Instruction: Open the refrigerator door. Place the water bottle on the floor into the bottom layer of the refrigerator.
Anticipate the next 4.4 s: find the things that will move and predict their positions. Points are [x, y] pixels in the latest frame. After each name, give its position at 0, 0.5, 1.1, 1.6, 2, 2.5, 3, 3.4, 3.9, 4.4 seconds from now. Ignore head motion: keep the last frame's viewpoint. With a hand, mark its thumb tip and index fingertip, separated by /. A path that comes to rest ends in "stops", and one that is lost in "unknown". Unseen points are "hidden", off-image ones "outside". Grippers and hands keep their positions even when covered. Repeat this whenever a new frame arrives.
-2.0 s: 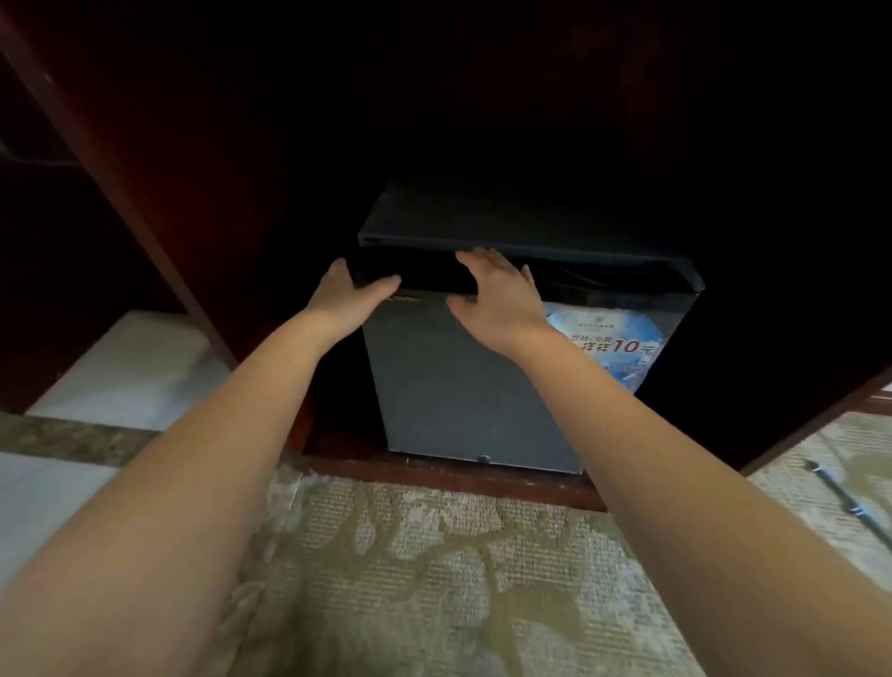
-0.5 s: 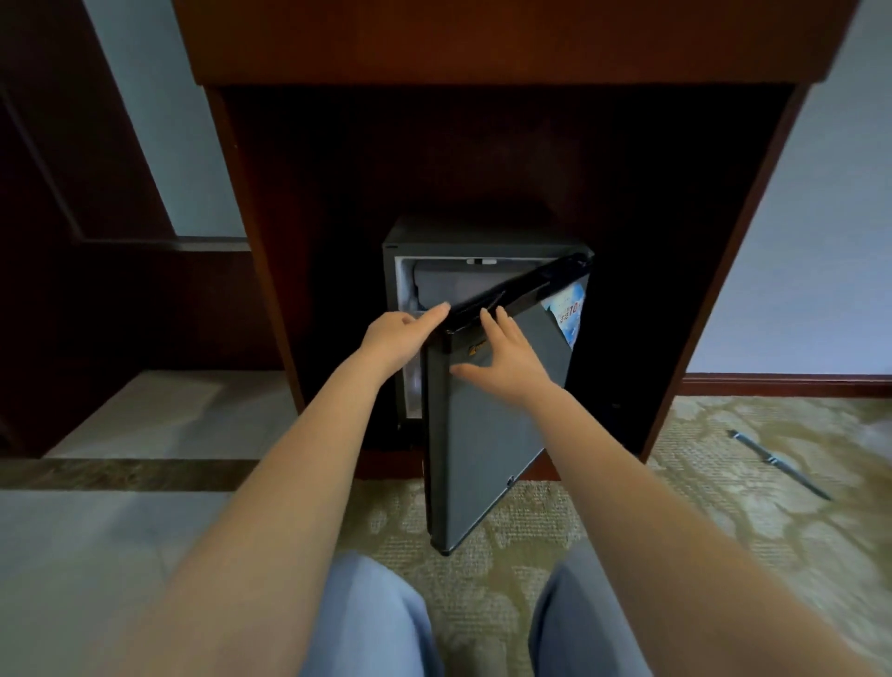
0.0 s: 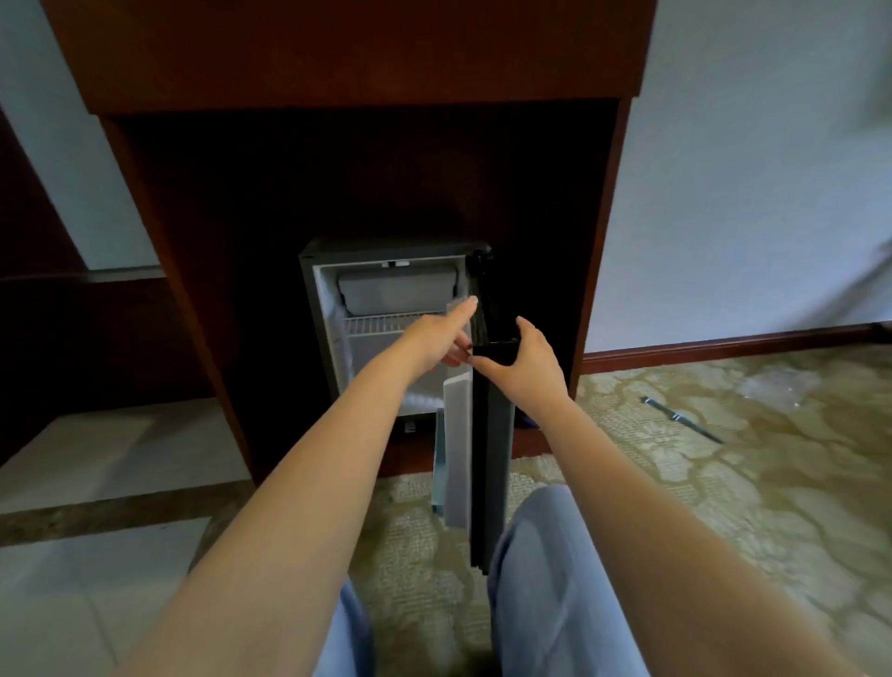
gray mini refrigerator door: [481, 419] [534, 406] [573, 353] stops
clear water bottle with white cap: hidden hidden hidden outside outside [743, 672] [722, 572] [699, 590] [730, 588] [740, 574]
clear water bottle with red-marked label: hidden hidden hidden outside outside outside outside outside outside [822, 673]
left hand: [477, 300]/[475, 354] [597, 279]/[581, 306] [621, 356]/[605, 365] [710, 525]/[689, 531] [708, 614]/[687, 610] [699, 641]/[673, 601] [754, 631]/[695, 569] [715, 634]/[678, 595] [747, 634]/[704, 586] [755, 617]/[704, 567]
right hand: [470, 354]/[520, 309] [595, 344]/[628, 307] [655, 372]/[654, 366] [743, 544]/[740, 541] [734, 676]/[760, 658] [736, 658]/[755, 663] [718, 524]/[723, 545] [772, 611]/[772, 620] outside [791, 655]/outside

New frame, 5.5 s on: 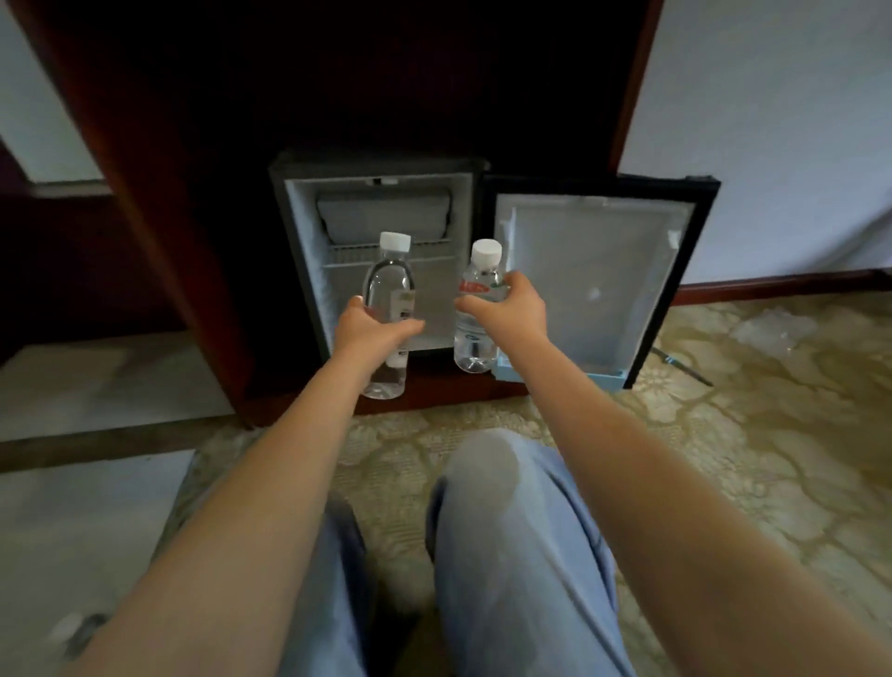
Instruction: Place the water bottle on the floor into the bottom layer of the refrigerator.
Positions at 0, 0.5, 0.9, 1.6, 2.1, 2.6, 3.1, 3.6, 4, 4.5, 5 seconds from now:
clear water bottle with white cap: [387, 317] [292, 315] [299, 314] [284, 320] [286, 323] [286, 320] [286, 324] [307, 337] [340, 304] stops
clear water bottle with red-marked label: [479, 307] [367, 291] [352, 305] [330, 294] [332, 297] [330, 282] [325, 275] stops
left hand: [424, 316]/[374, 301] [322, 307]/[284, 314] [321, 315]/[300, 319] [305, 324]/[284, 325] [306, 327]/[286, 328] [306, 328]/[286, 325] [308, 333]/[287, 329] [333, 356]/[322, 352] [348, 337]/[327, 325] [313, 319]/[301, 312] [316, 318]/[306, 311]
right hand: [459, 296]/[487, 282] [367, 296]/[395, 281] [357, 322]/[374, 310] [336, 304]/[352, 289] [342, 322]/[361, 319] [339, 301]/[347, 303] [352, 312]/[352, 309] [306, 324]/[309, 332] [337, 302]/[346, 297] [341, 291]/[348, 281] [356, 306]/[366, 310]

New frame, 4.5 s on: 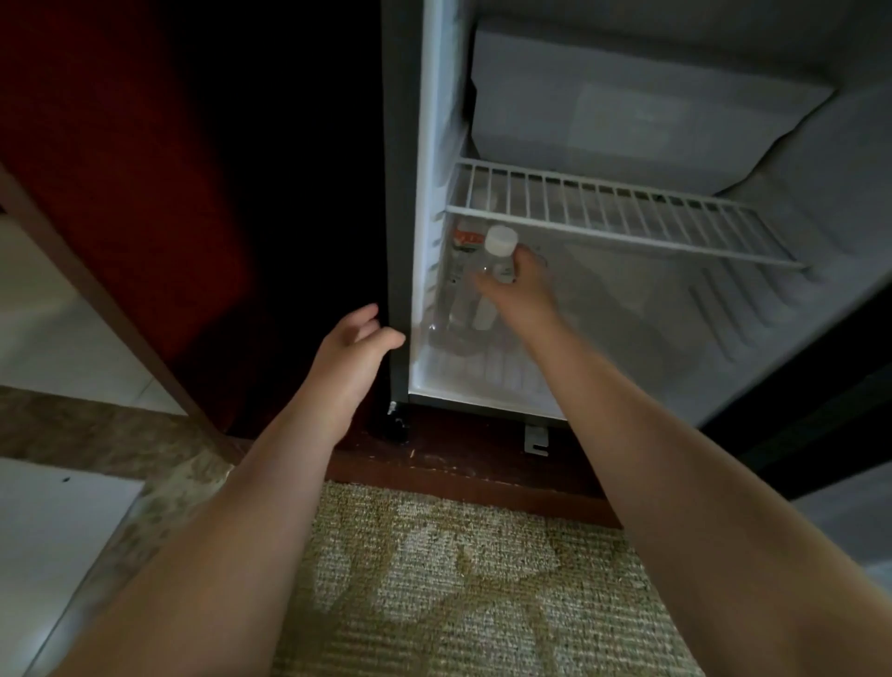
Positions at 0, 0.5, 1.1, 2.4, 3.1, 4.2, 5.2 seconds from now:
clear water bottle with white cap: [481, 290] [467, 286] [470, 272] [491, 297] stops
left hand: [397, 332]/[375, 300] [403, 332]/[384, 300] [401, 328]/[388, 304] outside unknown
right hand: [469, 270]/[487, 249] [488, 306]/[500, 311] [439, 301]/[471, 300] outside unknown

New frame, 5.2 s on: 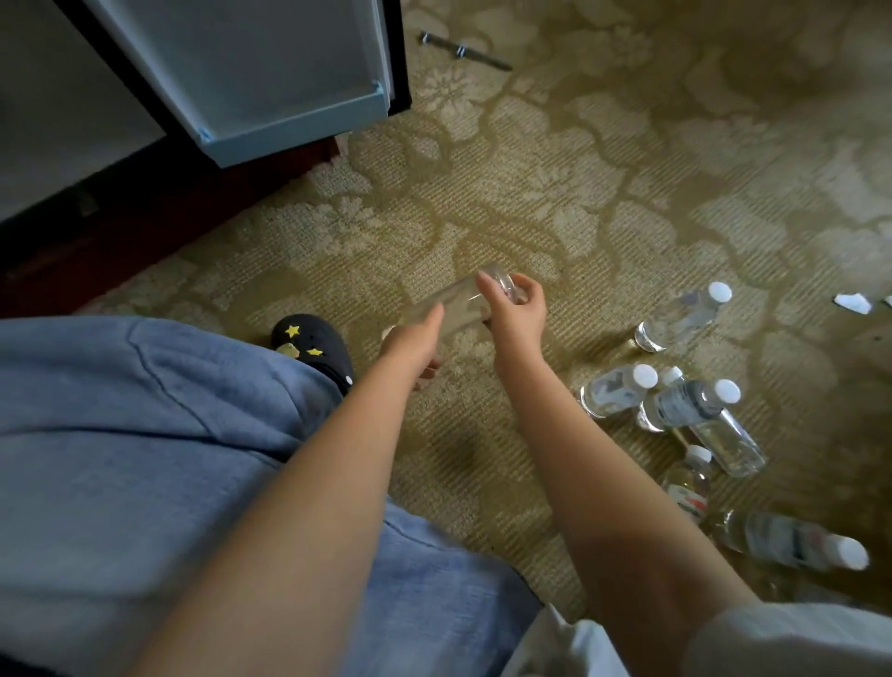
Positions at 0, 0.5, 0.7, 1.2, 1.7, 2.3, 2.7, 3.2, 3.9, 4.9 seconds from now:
clear water bottle with white cap: [453, 304] [430, 304] [454, 320] [508, 354] [503, 363] [445, 311] [117, 197] hidden outside outside
clear water bottle with white cap: [615, 391] [615, 391] [615, 391] [615, 391] [611, 387] [535, 285] [396, 159] outside outside outside
left hand: [440, 302]/[433, 345] [443, 280]/[414, 293] [473, 304]/[431, 301] [521, 351]/[486, 324] [514, 370]/[478, 337] [474, 304]/[432, 277] [316, 171]/[252, 155] outside outside outside
right hand: [477, 273]/[505, 276] [478, 327]/[471, 331] [505, 342]/[500, 345] [609, 362]/[670, 342] [592, 383]/[627, 383] [511, 274]/[549, 264] [361, 153]/[408, 133] outside outside outside

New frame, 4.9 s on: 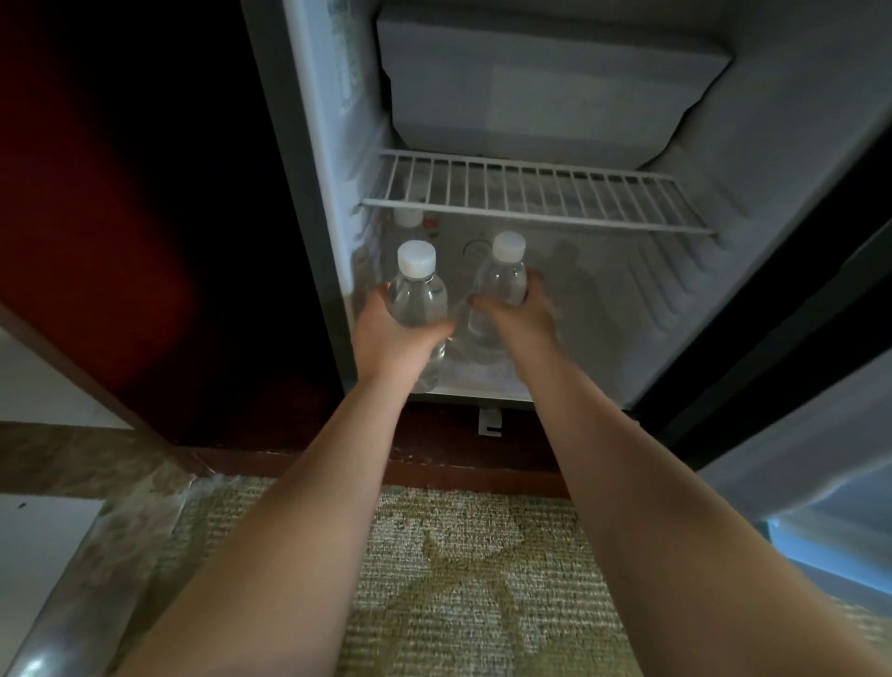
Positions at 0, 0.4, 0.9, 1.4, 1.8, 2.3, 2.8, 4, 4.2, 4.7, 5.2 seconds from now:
clear water bottle with white cap: [418, 315] [412, 327] [408, 321] [406, 321] [413, 320] [446, 302] [472, 270] stops
clear water bottle with white cap: [496, 296] [492, 293] [485, 272] [458, 240] [466, 213] [466, 213] [466, 213] [466, 213] [466, 213] hidden hidden
left hand: [455, 317]/[402, 287] [452, 327]/[395, 293] [443, 320]/[388, 291] [438, 322]/[388, 290] [452, 316]/[407, 290] [448, 283]/[419, 281] [440, 349]/[427, 372] [467, 344]/[459, 351] [515, 323]/[503, 347] outside unknown
right hand: [475, 296]/[504, 273] [482, 325]/[513, 304] [477, 294]/[502, 295] [450, 287]/[455, 274] [470, 349]/[454, 314] [431, 353]/[455, 312] [444, 314]/[471, 291] [487, 347]/[494, 358] [530, 350]/[531, 353] outside unknown

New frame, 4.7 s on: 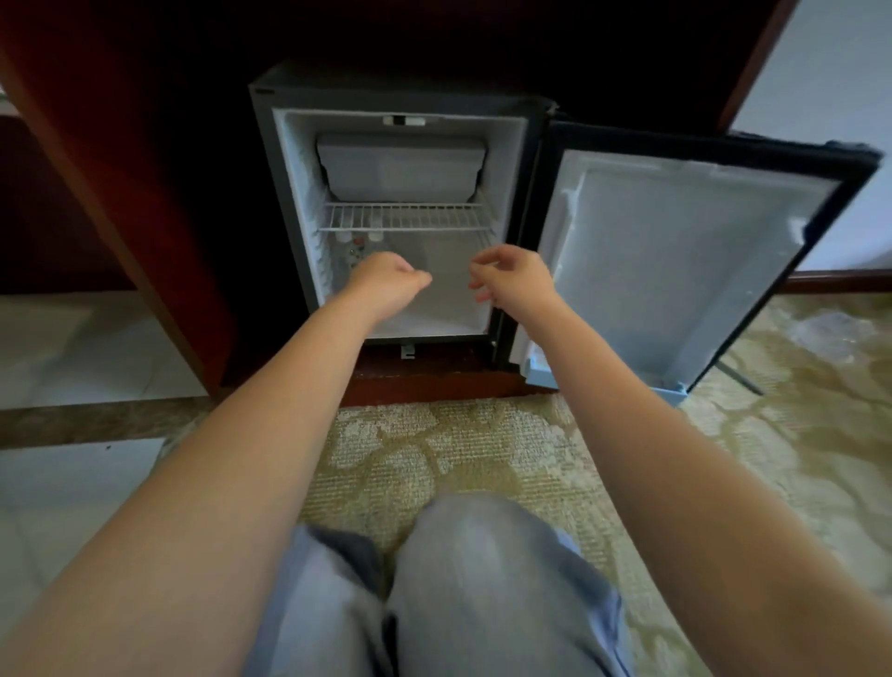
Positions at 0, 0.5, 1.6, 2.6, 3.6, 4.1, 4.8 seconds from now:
left hand: [431, 273]/[420, 278] [652, 381]/[646, 396] outside outside outside outside outside
right hand: [473, 264]/[472, 262] [676, 373]/[674, 371] outside outside outside outside outside

